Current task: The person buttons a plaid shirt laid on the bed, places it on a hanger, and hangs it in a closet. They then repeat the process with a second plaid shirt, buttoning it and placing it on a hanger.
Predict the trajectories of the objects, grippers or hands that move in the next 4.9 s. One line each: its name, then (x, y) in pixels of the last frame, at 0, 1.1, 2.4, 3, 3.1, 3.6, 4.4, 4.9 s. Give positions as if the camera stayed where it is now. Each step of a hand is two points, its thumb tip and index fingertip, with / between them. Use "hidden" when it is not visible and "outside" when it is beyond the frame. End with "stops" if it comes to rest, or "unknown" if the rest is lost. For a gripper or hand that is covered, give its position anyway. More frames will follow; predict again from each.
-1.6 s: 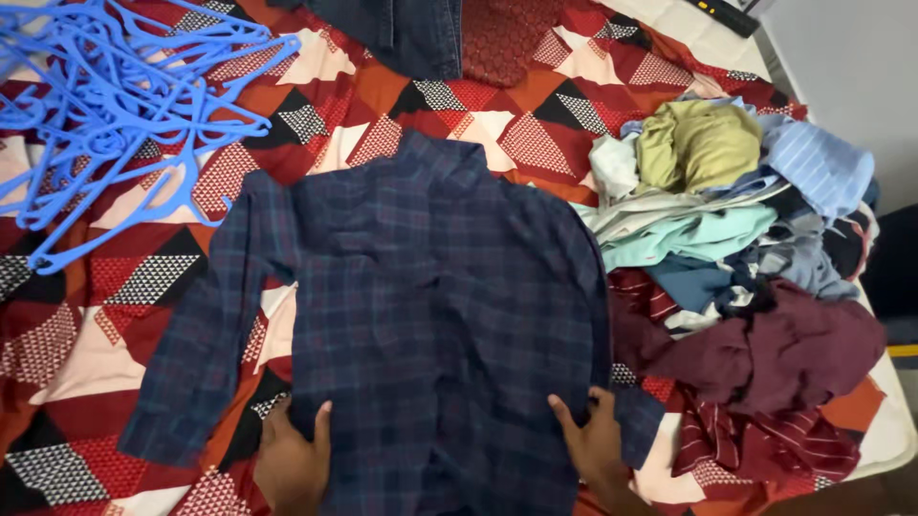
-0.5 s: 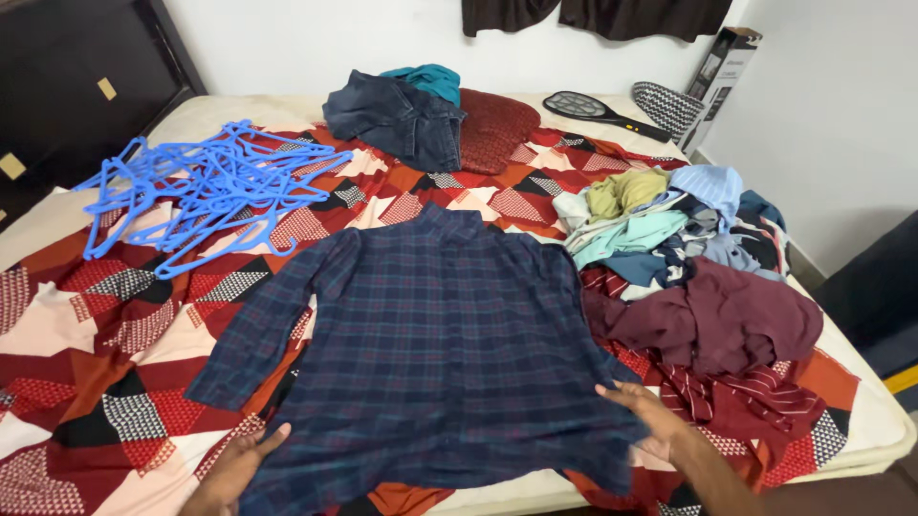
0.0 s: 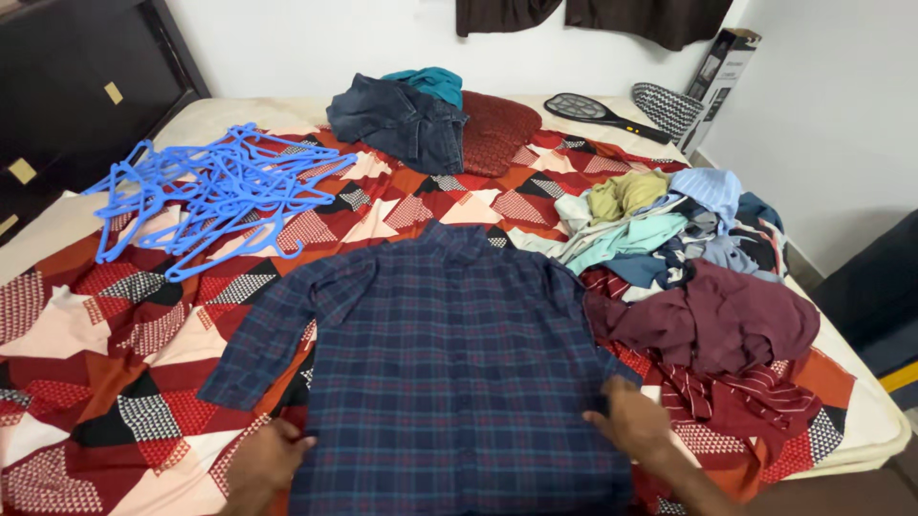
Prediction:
left hand: (312, 440)/(294, 444) (444, 485)/(436, 483) (472, 510)/(472, 511) (473, 513)/(470, 513) (474, 512)/(471, 513) (476, 514)/(475, 510) (462, 427)/(457, 423) (470, 446)/(465, 445)
right hand: (587, 416)/(610, 391) (497, 454)/(492, 446) (482, 512)/(486, 498) (485, 513)/(491, 509) (484, 512)/(492, 507) (492, 509)/(488, 505) (476, 428)/(476, 425) (480, 449)/(481, 441)

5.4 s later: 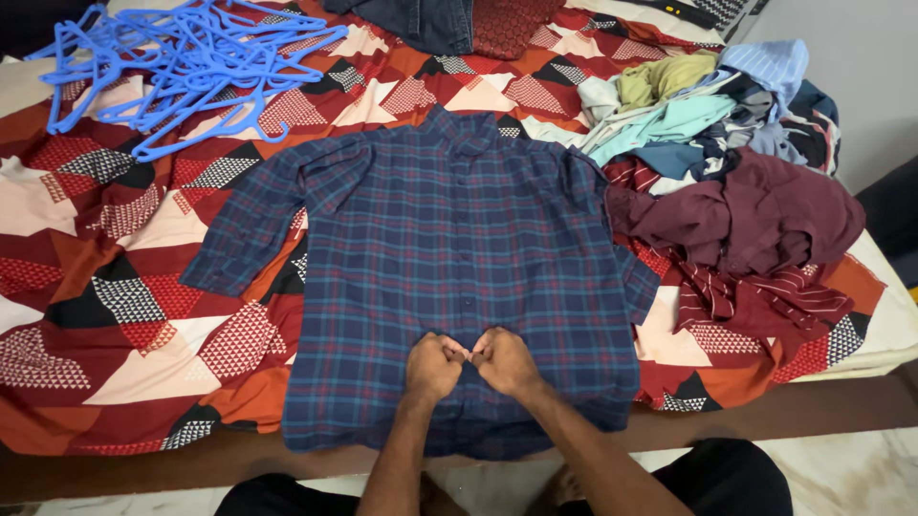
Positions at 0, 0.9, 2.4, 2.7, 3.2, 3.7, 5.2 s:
left hand: (464, 353)/(460, 354) (466, 352)/(461, 352) (467, 342)/(457, 349) (470, 332)/(462, 345) (470, 301)/(464, 302) (471, 307)/(471, 314) (479, 304)/(472, 314)
right hand: (474, 357)/(478, 353) (473, 353)/(481, 352) (479, 354)/(475, 353) (480, 295)/(485, 294) (481, 310)/(483, 306) (479, 310)/(486, 311) (484, 308)/(489, 301)

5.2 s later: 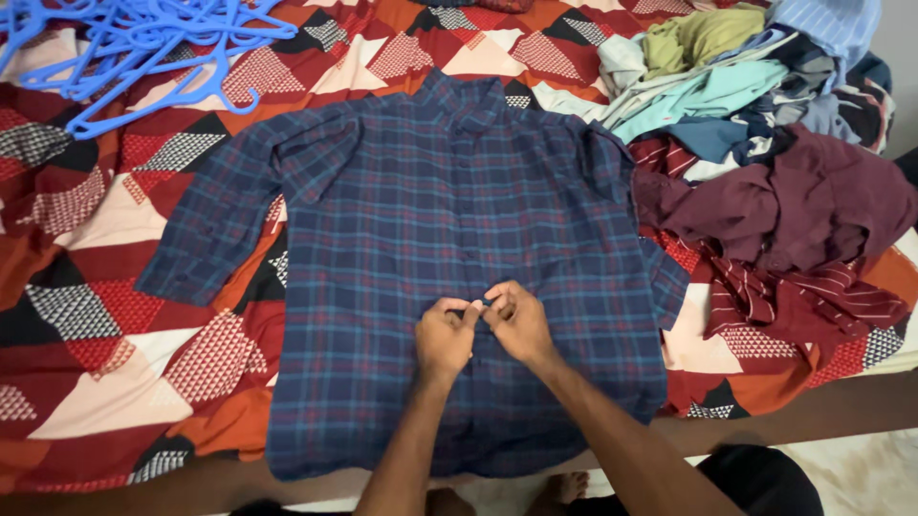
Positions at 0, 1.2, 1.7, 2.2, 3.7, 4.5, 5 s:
left hand: (478, 302)/(469, 312) (470, 256)/(469, 260) (468, 257)/(469, 259) (470, 248)/(464, 252) (464, 213)/(461, 212) stops
right hand: (483, 305)/(488, 297) (477, 257)/(484, 253) (477, 258)/(482, 254) (476, 252)/(479, 247) (472, 211)/(475, 211) (472, 211)/(475, 209) (471, 225)/(473, 201)

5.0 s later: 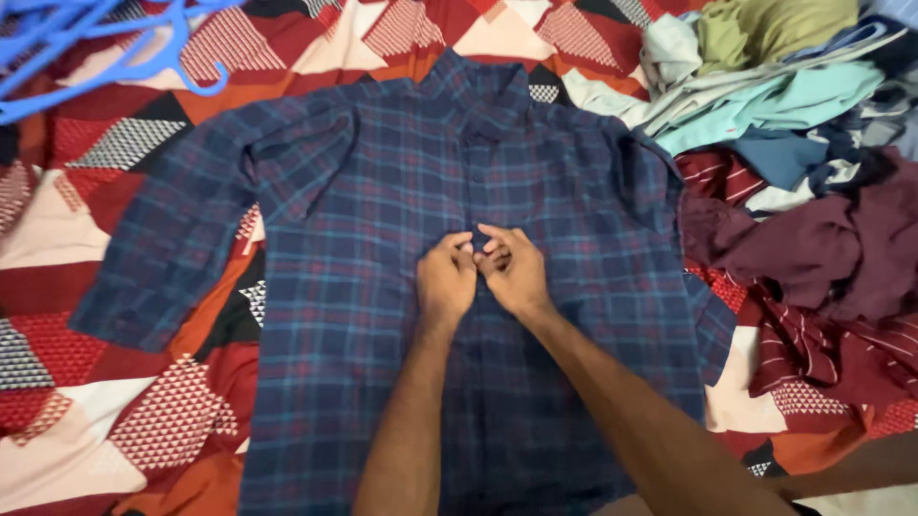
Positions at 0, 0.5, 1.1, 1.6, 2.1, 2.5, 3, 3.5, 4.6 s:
navy plaid shirt: (469, 291) (464, 324) (486, 342) (467, 322) (459, 321) (463, 324) (436, 357) (437, 387) (447, 355)
left hand: (467, 243)/(466, 233) (468, 350)/(447, 317) (313, 413)/(241, 370) (244, 392)/(227, 398) (256, 386)/(233, 388) (241, 403)/(221, 402) (182, 471)/(151, 487) (261, 407)/(216, 397) (462, 239)/(452, 245)
right hand: (479, 255)/(482, 228) (477, 341)/(498, 295) (594, 417)/(643, 344) (681, 372)/(718, 350) (702, 377)/(689, 376) (661, 405)/(697, 381) (625, 467)/(631, 431) (598, 413)/(615, 386) (471, 248)/(480, 238)

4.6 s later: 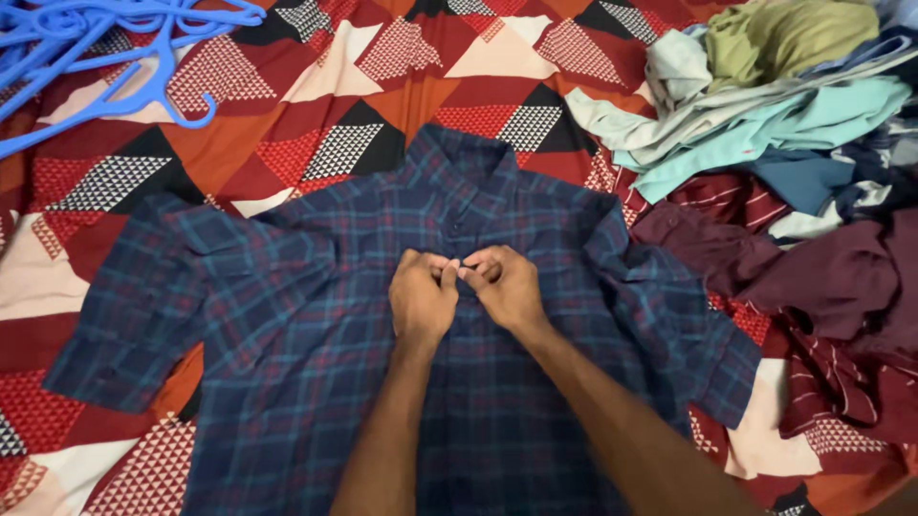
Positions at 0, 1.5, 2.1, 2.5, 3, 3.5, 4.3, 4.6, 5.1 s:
navy plaid shirt: (445, 380) (449, 374) (448, 369) (456, 358) (458, 354) (461, 355) (465, 360) stops
left hand: (456, 263)/(447, 269) (457, 259)/(450, 265) (459, 256)/(452, 262) (459, 216)/(452, 212) (463, 218)/(453, 210) (458, 217)/(455, 214) (465, 224)/(460, 217) stops
right hand: (466, 271)/(474, 261) (464, 264)/(469, 262) (462, 263)/(469, 259) (476, 223)/(478, 214) (471, 225)/(472, 208) (468, 220)/(474, 214) (475, 222)/(477, 219) (471, 227)/(477, 222) (475, 230)/(478, 228)

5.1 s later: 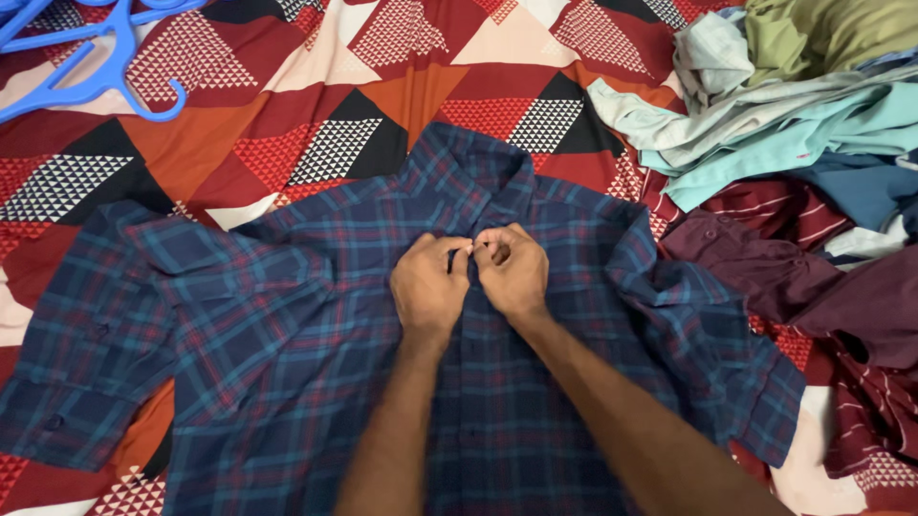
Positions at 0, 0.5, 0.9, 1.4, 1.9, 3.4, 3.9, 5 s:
navy plaid shirt: (458, 401) (455, 404) (442, 424) (437, 443) (441, 463) (439, 477) (428, 460) (412, 473)
left hand: (465, 248)/(462, 240) (468, 254)/(457, 243) (469, 312)/(458, 294) (479, 443)/(453, 403) outside/(480, 475) outside/(378, 473) outside/(358, 464) outside/(75, 488)
right hand: (477, 246)/(480, 243) (482, 237)/(482, 238) (466, 283)/(482, 266) (473, 387)/(493, 362) (460, 451)/(506, 408) outside/(507, 461) outside/(566, 421) (494, 515)/(551, 408)

